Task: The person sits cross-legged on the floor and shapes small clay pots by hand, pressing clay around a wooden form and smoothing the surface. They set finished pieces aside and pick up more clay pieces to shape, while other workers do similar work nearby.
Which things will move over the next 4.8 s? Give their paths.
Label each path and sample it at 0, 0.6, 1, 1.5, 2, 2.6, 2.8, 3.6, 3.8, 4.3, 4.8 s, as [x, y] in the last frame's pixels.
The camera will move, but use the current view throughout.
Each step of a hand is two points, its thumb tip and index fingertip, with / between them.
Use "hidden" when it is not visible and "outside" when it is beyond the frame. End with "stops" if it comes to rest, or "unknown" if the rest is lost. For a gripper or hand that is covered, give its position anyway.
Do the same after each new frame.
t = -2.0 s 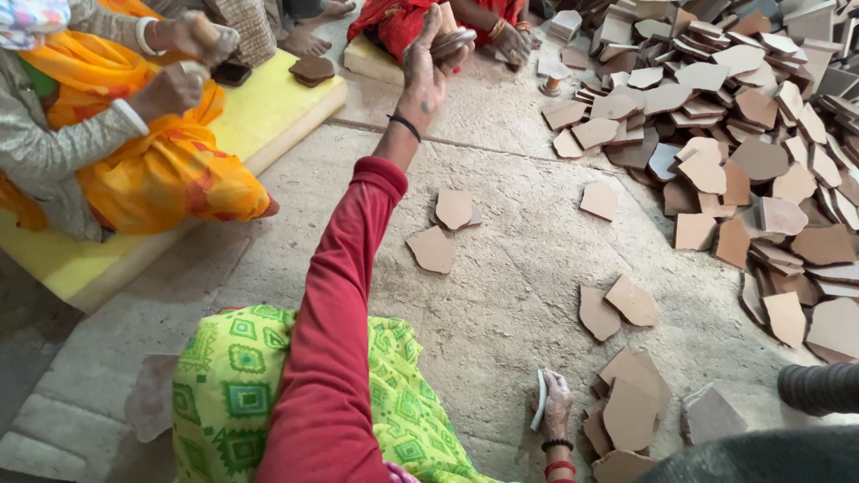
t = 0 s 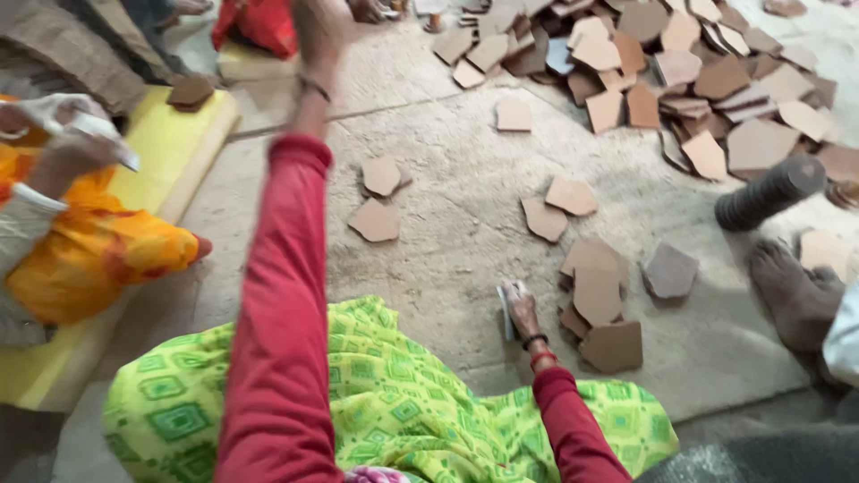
grey sanding pad: [507, 309] [492, 309] [489, 318] [490, 308] [522, 302] [499, 310] [519, 315] [501, 309] stops
reddish-brown clay tile: [596, 295] [596, 295] [592, 299] [520, 258] [461, 284] [463, 294] [475, 269] [553, 257] stops
tan-brown clay tile: [612, 346] [612, 346] [612, 346] [612, 346] [612, 346] [612, 346] [612, 346] [612, 346] [614, 350] [626, 378] [613, 338]
left hand: [362, 29]/[366, 13] [489, 279]/[495, 271] [621, 342]/[603, 295] [502, 249]/[522, 248] [444, 269]/[472, 269] [455, 302]/[458, 295] [464, 283]/[470, 278] [582, 364]/[573, 339] [584, 375]/[578, 339] [591, 382]/[615, 369] [578, 356]/[582, 352]
right hand: [497, 278]/[496, 269] [478, 308]/[499, 292] [480, 318]/[503, 300] [481, 308]/[507, 286] [515, 317]/[523, 292] [505, 309]/[505, 307] [523, 297]/[521, 303] [507, 296]/[509, 300] stops

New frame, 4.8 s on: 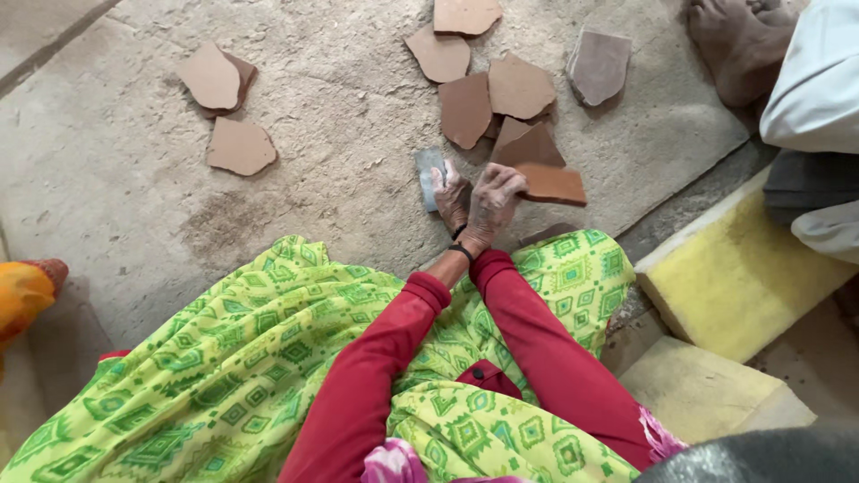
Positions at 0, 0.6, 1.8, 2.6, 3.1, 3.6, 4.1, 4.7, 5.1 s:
grey sanding pad: [431, 178] [435, 179] [426, 180] [438, 180] [462, 149] [448, 155] [422, 170] [406, 158] [404, 160]
tan-brown clay tile: [550, 184] [555, 218] [517, 217] stops
purplish-brown clay tile: [550, 232] hidden hidden [455, 125] [391, 174] [407, 174] [421, 192] [410, 184] [408, 183]
left hand: [525, 195]/[528, 191] [544, 207]/[536, 197] [574, 236]/[584, 226] [420, 142]/[420, 135] [376, 171]/[371, 167] [417, 169]/[405, 153] [423, 186]/[427, 170] [404, 183]/[413, 174] [405, 182]/[415, 172]
right hand: [430, 164]/[438, 165] [431, 167]/[440, 167] [428, 164]/[437, 161] [428, 152]/[432, 151] [455, 152]/[458, 132] [451, 158]/[446, 130] [429, 187]/[416, 156] [427, 181]/[406, 146] [420, 180]/[399, 152]

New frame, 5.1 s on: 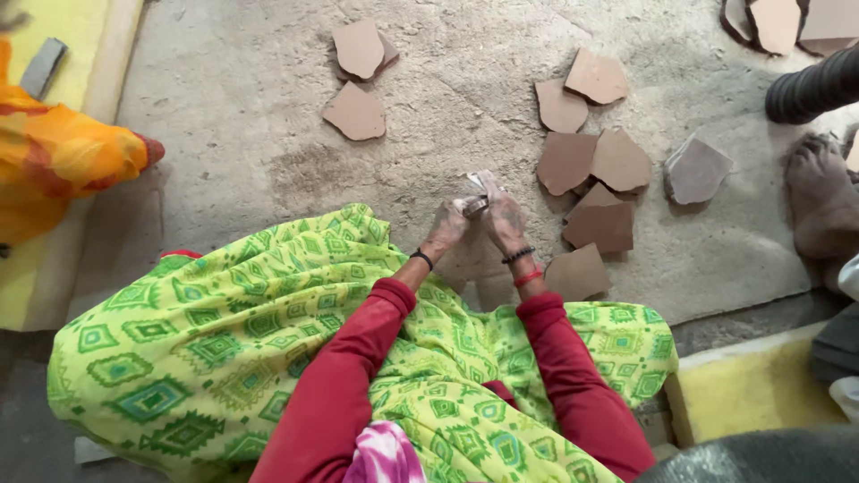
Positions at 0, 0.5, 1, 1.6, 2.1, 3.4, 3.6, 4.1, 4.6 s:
grey sanding pad: [479, 184] [472, 203] [490, 187] [500, 206] [494, 201] [498, 198] [490, 177] [500, 194] [491, 179]
right hand: [486, 207]/[478, 175] [494, 217]/[495, 184] [489, 215]/[492, 183] [495, 202]/[514, 201] [485, 193]/[505, 194] [489, 191]/[508, 183] [485, 187]/[505, 181] [494, 191]/[514, 188] [482, 185]/[502, 183]

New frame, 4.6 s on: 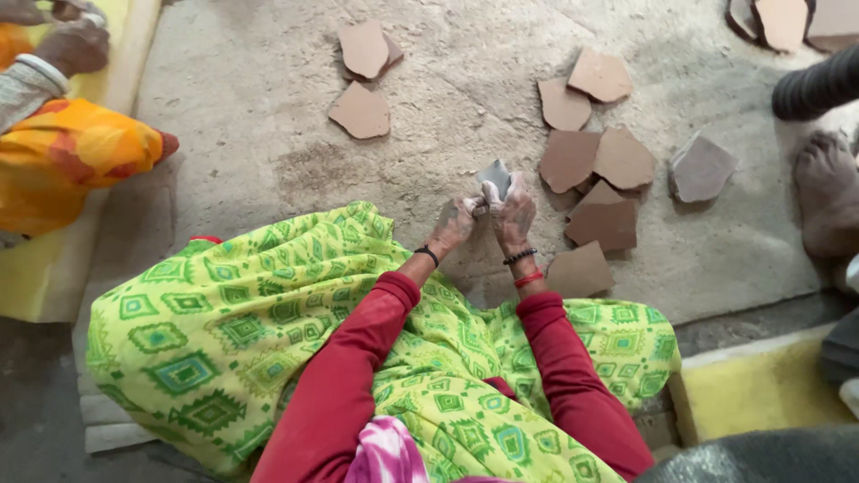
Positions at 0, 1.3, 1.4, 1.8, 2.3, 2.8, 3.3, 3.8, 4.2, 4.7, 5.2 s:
grey sanding pad: [495, 178] [475, 196] [473, 186] [494, 191] [525, 192] [500, 184] [503, 197] [538, 192] [489, 182] [494, 171] [495, 182]
left hand: [480, 203]/[491, 198] [473, 198]/[470, 207] [470, 200]/[469, 205] [472, 206]/[483, 203] [475, 201]/[489, 195] [481, 202]/[488, 200] [482, 200]/[489, 198] [484, 197]/[493, 196] [490, 193]/[493, 191] stops
right hand: [486, 184]/[507, 182] [466, 193]/[490, 191] [467, 185]/[489, 185] [484, 186]/[504, 187] [513, 193]/[531, 199] [492, 191]/[513, 190] [493, 194]/[511, 194] [526, 189]/[543, 196] [484, 185]/[506, 180] [485, 173]/[507, 173] [485, 178]/[507, 175]

